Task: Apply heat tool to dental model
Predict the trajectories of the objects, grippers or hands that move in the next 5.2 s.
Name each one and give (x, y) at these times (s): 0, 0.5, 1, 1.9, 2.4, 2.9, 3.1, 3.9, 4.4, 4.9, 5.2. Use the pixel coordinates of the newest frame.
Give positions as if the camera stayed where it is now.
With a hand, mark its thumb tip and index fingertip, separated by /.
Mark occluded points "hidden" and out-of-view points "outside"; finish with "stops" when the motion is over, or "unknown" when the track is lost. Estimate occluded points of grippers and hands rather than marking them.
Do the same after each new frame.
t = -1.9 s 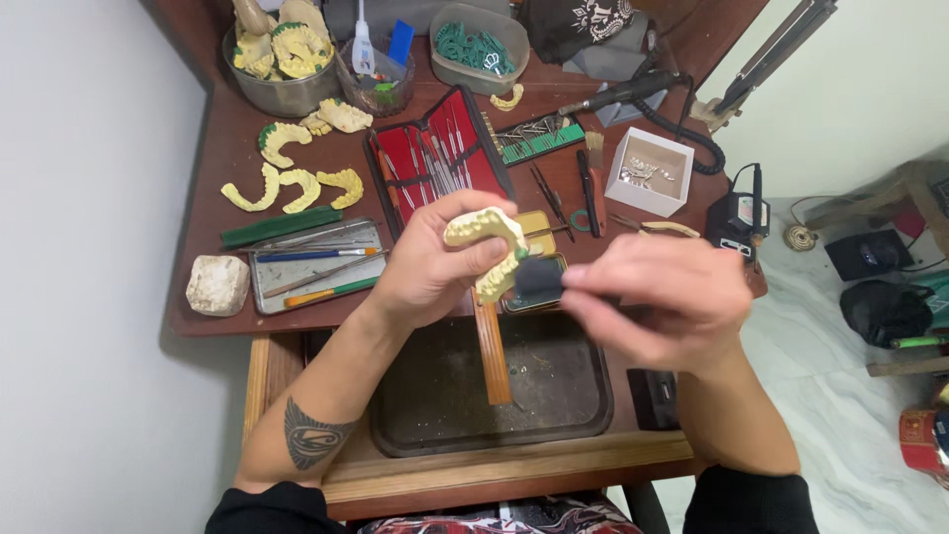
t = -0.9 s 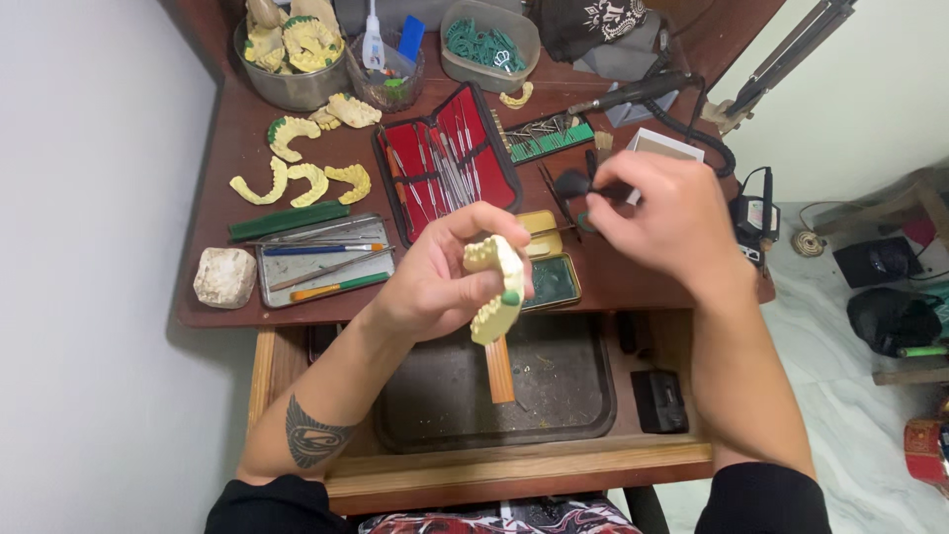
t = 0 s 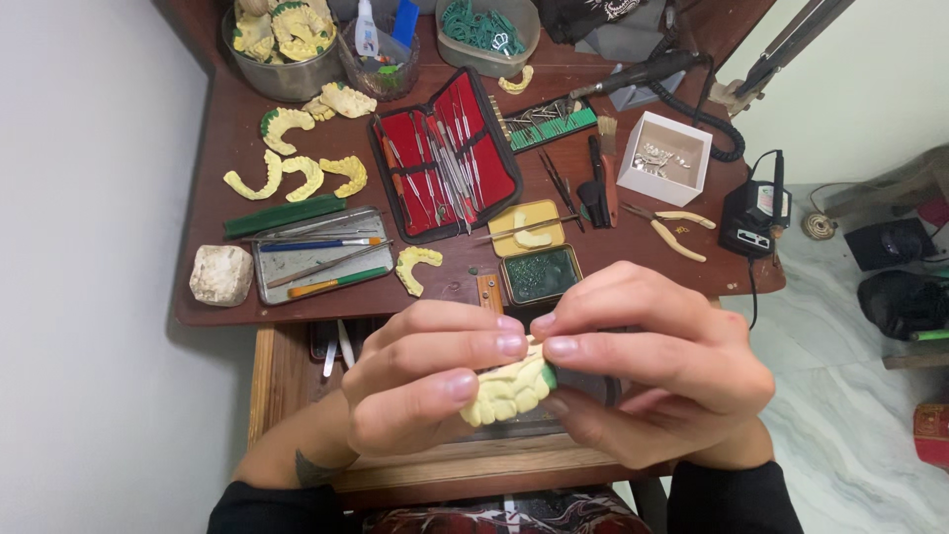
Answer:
yellow dental model with handwriting: (509, 386) (516, 406) (527, 422) (539, 421) (537, 425) (526, 413) (509, 403) (481, 411) (485, 414) (497, 371) (509, 377)
small green wax tooth cap: (549, 377) (554, 398) (561, 415) (572, 419) (571, 419) (559, 405) (577, 406) (571, 388) (571, 388) (565, 373) (559, 370)
left hand: (508, 403)/(466, 383) (488, 423)/(468, 423) (509, 449)/(475, 446) (529, 466)/(518, 468) (510, 473)/(508, 469) (498, 459)/(493, 457) (477, 439)/(471, 426) (497, 417)/(496, 395) (504, 426)/(504, 398) (495, 383)/(484, 354) (490, 404)/(486, 372)
right hand: (541, 383)/(554, 346) (549, 402)/(560, 369) (557, 409)/(566, 385) (552, 429)/(580, 401) (568, 412)/(595, 413) (521, 446)/(557, 378) (556, 385)/(577, 376) (551, 396)/(577, 361) (553, 395)/(575, 359) (559, 360)/(574, 345) (551, 364)/(564, 340)

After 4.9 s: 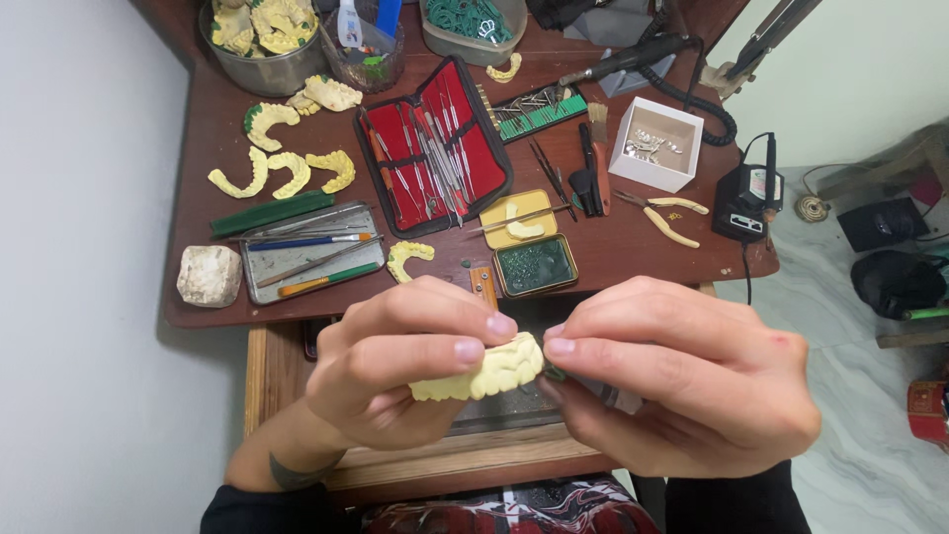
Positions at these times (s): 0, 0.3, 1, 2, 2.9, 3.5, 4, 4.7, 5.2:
yellow dental model with handwriting: (483, 371) (496, 377) (504, 393) (548, 423) (571, 436) (551, 413) (552, 434) (553, 385) (533, 372)
small green wax tooth cap: (553, 371) (547, 368) (536, 376) (567, 423) (584, 423) (576, 418) (577, 445) (581, 378) (554, 353)
left hand: (482, 383)/(469, 354) (478, 405)/(471, 373) (474, 420)/(462, 417) (511, 477)/(527, 483) (538, 494)/(556, 504) (563, 449)/(565, 462) (580, 480)/(564, 479) (541, 444)/(557, 451) (506, 372)/(510, 420)
right hand: (548, 358)/(561, 342) (539, 362)/(551, 337) (547, 391)/(549, 366) (581, 434)/(578, 407) (601, 427)/(588, 403) (585, 438)/(587, 398) (597, 438)/(584, 413) (594, 363)/(594, 341) (756, 180)/(807, 212)

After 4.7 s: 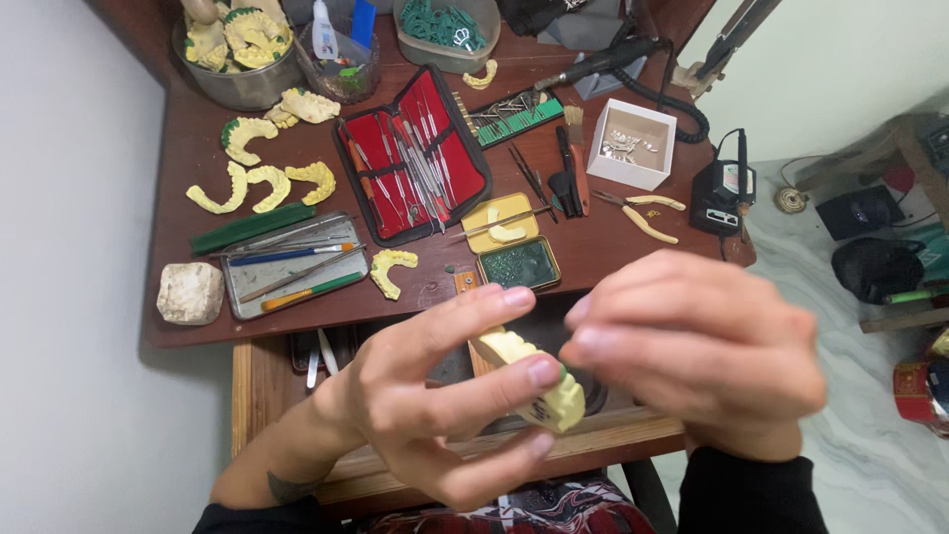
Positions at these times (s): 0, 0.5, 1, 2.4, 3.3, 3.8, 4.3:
yellow dental model with handwriting: (534, 380) (511, 367) (485, 402) (377, 228) (409, 259) (412, 272) (388, 238)
small green wax tooth cap: (560, 372) (531, 347) (514, 383) (424, 229) hidden hidden (440, 232)
black corded heated wax pen: (741, 163) (741, 163) (713, 164) (586, 194) (570, 228) stops
left hand: (524, 439)/(538, 444) (486, 370)/(488, 414) (467, 424)/(427, 454) (435, 251)/(408, 216) (470, 280)/(438, 239) (472, 288)/(440, 249) (448, 258)/(375, 213)
right hand: (570, 357)/(570, 335) (730, 175)/(780, 204) (727, 189)/(755, 195) (566, 215)/(565, 203) (538, 258)/(545, 256) stops

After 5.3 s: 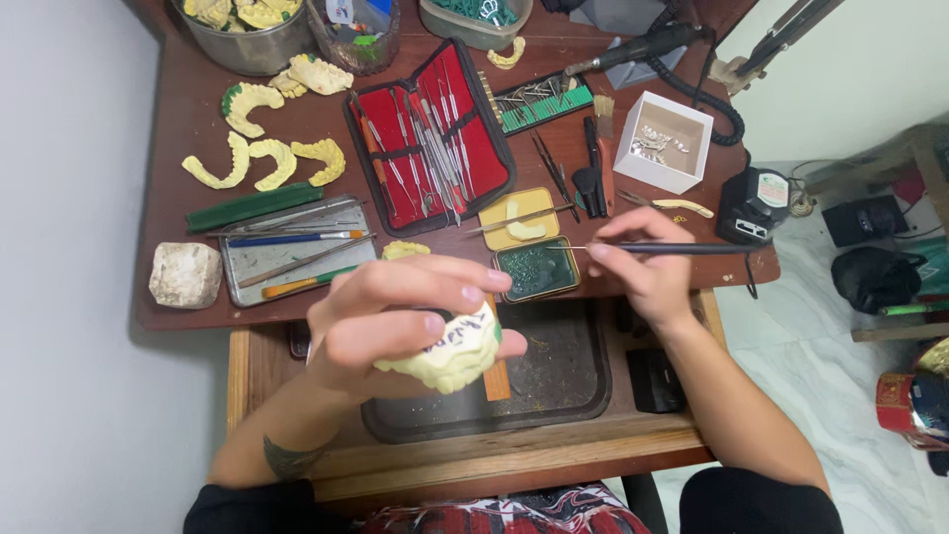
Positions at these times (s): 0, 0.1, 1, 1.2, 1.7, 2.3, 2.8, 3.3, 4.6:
yellow dental model with handwriting: (448, 349) (458, 371) (479, 451) (481, 448) (465, 457) (467, 469) (467, 472) (465, 478) (466, 482)
small green wax tooth cap: (497, 332) (509, 355) (533, 419) (536, 424) (532, 436) (532, 446) (532, 449) (531, 455) (533, 459)
black corded heated wax pen: (660, 248) (694, 259) (732, 390) (731, 402) (728, 414) (727, 422) stops
left hand: (522, 354)/(431, 331) (530, 385)/(442, 353) (474, 435)/(489, 424) (460, 433)/(476, 431) (482, 490)/(446, 418) (470, 513)/(453, 425) (468, 518)/(451, 430) (464, 519)/(451, 434) (472, 526)/(453, 442)
right hand: (589, 246)/(602, 239) (635, 261)/(648, 246) (677, 413)/(685, 378) (686, 425)/(687, 393) (672, 431)/(678, 403) (662, 438)/(671, 412) (660, 443)/(674, 418) (659, 445)/(672, 420) (660, 449)/(667, 422)

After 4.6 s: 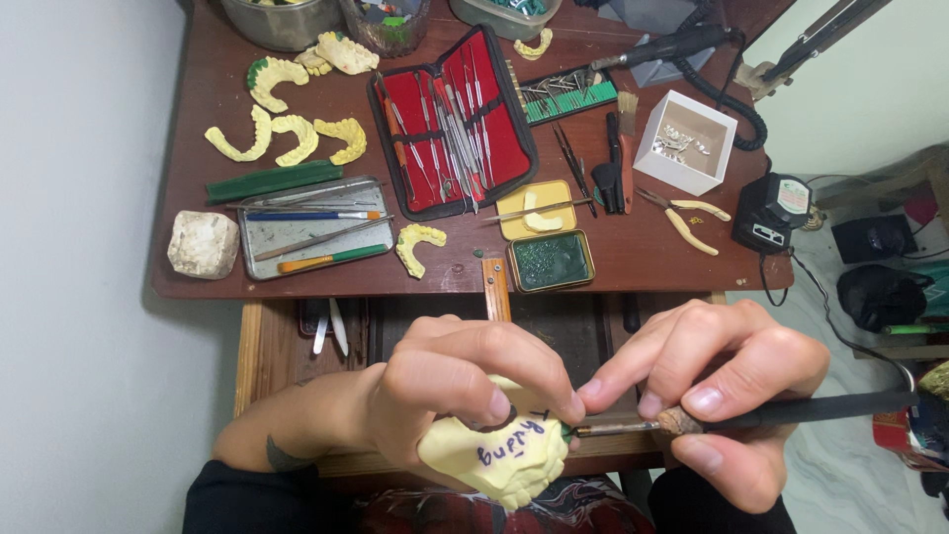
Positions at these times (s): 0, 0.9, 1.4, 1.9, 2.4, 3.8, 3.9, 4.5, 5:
yellow dental model with handwriting: (498, 451) (496, 452) (496, 454) (496, 454) (498, 457) (520, 471) stops
left hand: (503, 494)/(487, 411) (503, 495)/(485, 416) (503, 495)/(486, 417) (509, 484)/(485, 418) (505, 486)/(486, 419) (515, 437)/(462, 454) (514, 439)/(461, 455) (496, 447)/(467, 460) (512, 450)/(463, 466)

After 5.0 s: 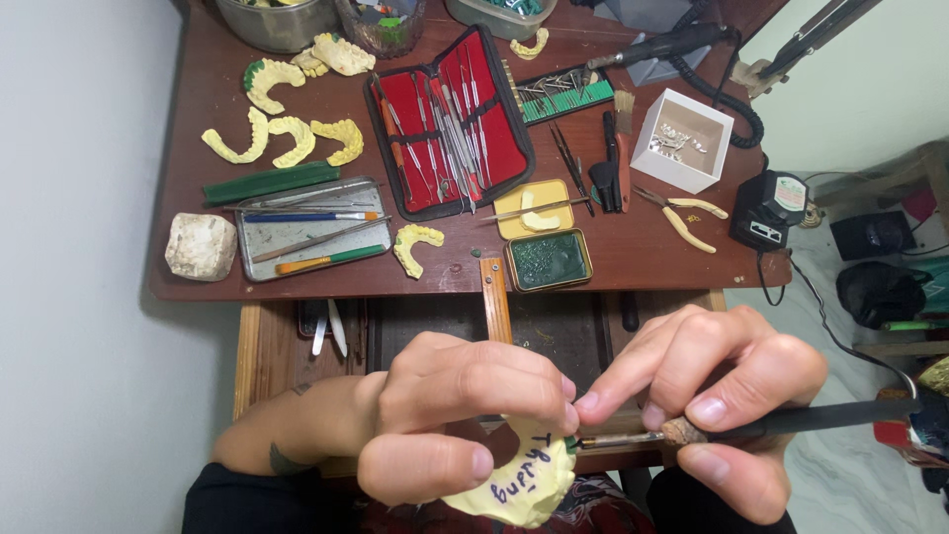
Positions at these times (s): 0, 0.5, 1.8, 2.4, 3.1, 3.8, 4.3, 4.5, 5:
yellow dental model with handwriting: (517, 475) (518, 477) (528, 470) (523, 462) (535, 425) (467, 345) (512, 260) (535, 250) (488, 243)
small green wax tooth cap: (572, 444) (573, 447) (574, 449) (572, 440) (565, 442) (490, 322) (485, 216) (518, 237) (503, 238)
black corded heated wax pen: (762, 424) (763, 425) (785, 443) (788, 450) (774, 467) (767, 291) (647, 251) stops
left hand: (510, 448)/(461, 464) (513, 456)/(464, 466) (551, 445)/(483, 474) (521, 435)/(489, 444) (509, 428)/(507, 424) (511, 366)/(443, 321) (506, 257)/(523, 226) (534, 263)/(547, 231) (518, 265)/(513, 232)
right hand: (696, 444)/(704, 414) (696, 444)/(704, 414) (735, 475)/(744, 436) (733, 482)/(743, 445) (704, 499)/(722, 466) (680, 281)/(697, 263) (584, 245)/(601, 248) stops

